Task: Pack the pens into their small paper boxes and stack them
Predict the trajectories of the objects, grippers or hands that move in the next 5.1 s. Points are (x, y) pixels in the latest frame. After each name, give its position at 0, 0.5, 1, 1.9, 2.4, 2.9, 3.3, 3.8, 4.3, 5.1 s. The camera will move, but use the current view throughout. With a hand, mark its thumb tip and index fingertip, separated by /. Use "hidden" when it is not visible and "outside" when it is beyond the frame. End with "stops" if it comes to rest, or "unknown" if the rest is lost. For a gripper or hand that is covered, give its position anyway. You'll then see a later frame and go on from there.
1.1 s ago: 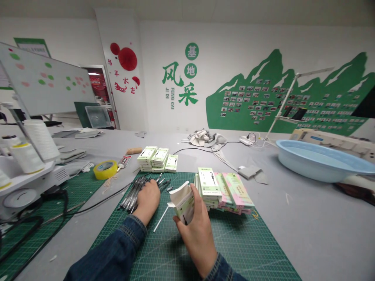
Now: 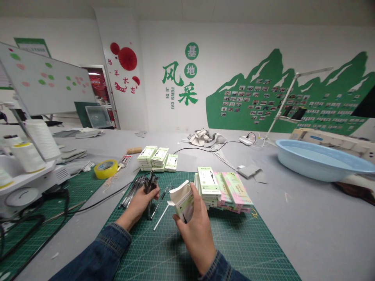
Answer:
bunch of black pens: (150, 192) (148, 192) (130, 181) (167, 179) (173, 188) (178, 194) (177, 195) hidden hidden hidden
left hand: (160, 187)/(158, 187) (158, 187)/(157, 191) (139, 170)/(142, 177) (179, 178)/(177, 179) (185, 192)/(184, 184) (177, 189)/(180, 180) (170, 187)/(173, 185) (180, 195)/(181, 182) (180, 190)/(186, 182) (181, 195)/(189, 186)

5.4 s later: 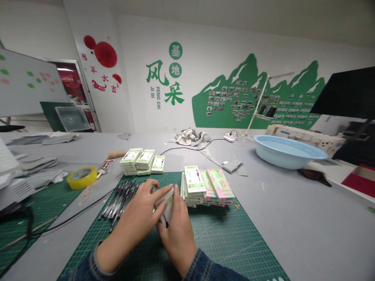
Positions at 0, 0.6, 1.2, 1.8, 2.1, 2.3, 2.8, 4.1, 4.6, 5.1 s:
small green and white paper pen box: (167, 206) (188, 173) (193, 172) (199, 176) stops
small green and white paper pen box: (146, 156) (146, 156) (146, 156) (147, 154) (149, 156) (150, 156) (162, 183) (166, 202) stops
bunch of black pens: hidden hidden hidden hidden hidden hidden hidden (139, 199) (142, 195) (133, 185)
left hand: (164, 199)/(171, 187) (154, 179)/(154, 175) (149, 182)/(151, 181) (151, 165)/(152, 157) (151, 164)/(153, 159) (147, 164)/(148, 157) (157, 203)/(152, 193) (141, 196)/(137, 192) (139, 193)/(139, 193) (139, 185)/(138, 185)
right hand: (164, 220)/(175, 189) (183, 185)/(188, 163) (189, 172)/(194, 164) (167, 203)/(160, 192) (168, 204)/(160, 194) (167, 202)/(163, 188) (160, 184)/(181, 163) (167, 215)/(173, 183) (168, 215)/(167, 185) (167, 214)/(166, 185)

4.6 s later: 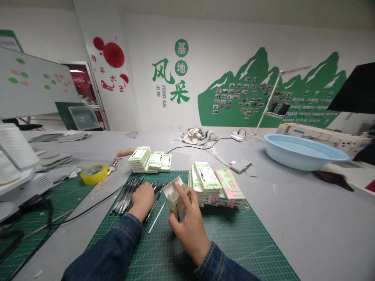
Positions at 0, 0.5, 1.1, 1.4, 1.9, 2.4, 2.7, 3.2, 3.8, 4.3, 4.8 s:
bunch of black pens: (150, 193) (142, 183) (138, 192) (132, 183) (158, 172) (167, 184) (172, 190) (176, 193) hidden hidden hidden
left hand: (148, 190)/(147, 190) (148, 183)/(146, 183) (148, 185)/(146, 192) (142, 178)/(141, 180) (170, 167)/(166, 167) (179, 184)/(178, 180) (181, 198)/(181, 183) (168, 194)/(171, 179) (176, 192)/(180, 182) (174, 189)/(180, 183) (173, 191)/(178, 182)
right hand: (176, 213)/(176, 184) (176, 213)/(175, 184) (176, 213)/(176, 183) (176, 213)/(176, 183) (174, 216)/(182, 180) (174, 216)/(182, 181) (175, 216)/(183, 181) (176, 214)/(188, 181) (174, 215)/(186, 183) stops

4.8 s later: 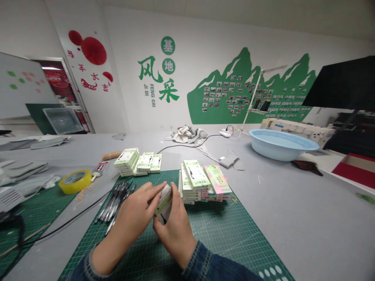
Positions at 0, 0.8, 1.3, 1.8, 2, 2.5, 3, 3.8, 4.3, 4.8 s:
small green and white paper pen box: (164, 204) (165, 204) (161, 205) (170, 186) stops
small green and white paper pen box: (145, 161) (145, 161) (145, 161) (145, 161) (145, 161) (147, 158) (158, 195) (156, 209) (159, 208) (159, 205)
bunch of black pens: hidden hidden hidden hidden hidden hidden hidden (120, 197) (121, 197) (113, 192)
left hand: (160, 192)/(166, 182) (160, 200)/(168, 184) (160, 184)/(158, 183) unknown
right hand: (161, 217)/(172, 185) (162, 215)/(170, 186) (158, 237)/(159, 203) (155, 242)/(157, 208) (154, 243)/(158, 208) (158, 234)/(158, 205) (160, 199)/(179, 173) (156, 212)/(166, 183) stops

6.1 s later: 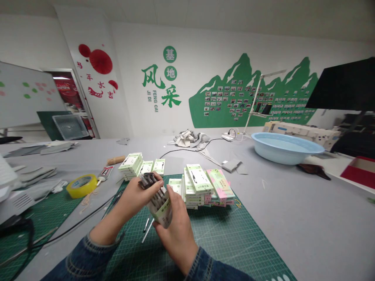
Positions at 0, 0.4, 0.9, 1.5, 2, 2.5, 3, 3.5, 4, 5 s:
small green and white paper pen box: (162, 210) (164, 207) (165, 205) (167, 207) (168, 208) (167, 207) (171, 185) (172, 188) stops
bunch of black pens: (154, 190) (161, 198) (161, 202) hidden hidden hidden hidden hidden hidden hidden
left hand: (164, 182)/(162, 185) (168, 197)/(167, 188) (150, 192)/(155, 178) (166, 201)/(169, 189) (167, 200)/(172, 191) (162, 207)/(164, 195) (155, 177)/(154, 174) (151, 187)/(152, 186) (160, 178)/(158, 172) (165, 170)/(161, 166)
right hand: (162, 222)/(169, 187) (164, 219)/(170, 186) (163, 220)/(173, 187) (164, 220)/(172, 190) (163, 215)/(173, 190) (164, 217)/(174, 190) (168, 204)/(172, 183) (172, 191)/(171, 184) (160, 204)/(166, 187) (165, 210)/(163, 198)

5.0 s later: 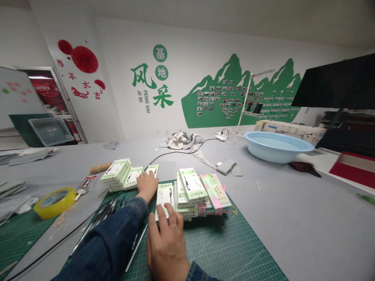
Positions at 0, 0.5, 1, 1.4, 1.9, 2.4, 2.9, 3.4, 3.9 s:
small green and white paper pen box: (115, 169) (118, 168) (134, 183) (148, 240) (142, 253) (142, 251) (145, 234) (144, 239) (142, 247)
bunch of black pens: hidden hidden (90, 234) (90, 234) (102, 223) (104, 219) (100, 220) (100, 232) (99, 212)
left hand: (155, 177)/(150, 173) (126, 171)/(118, 167) (137, 191)/(124, 175) (136, 225)/(135, 205) (115, 220)/(111, 216) (114, 216)/(112, 215) (115, 203)/(115, 206) (113, 219)/(111, 224) (116, 200)/(120, 201)
right hand: (152, 231)/(150, 216) (150, 231)/(148, 216) (152, 221)/(164, 191) (149, 223)/(173, 186) (145, 238)/(153, 203) (152, 235)/(141, 212) (157, 234)/(152, 203) (158, 239)/(154, 204) (157, 247)/(150, 214)

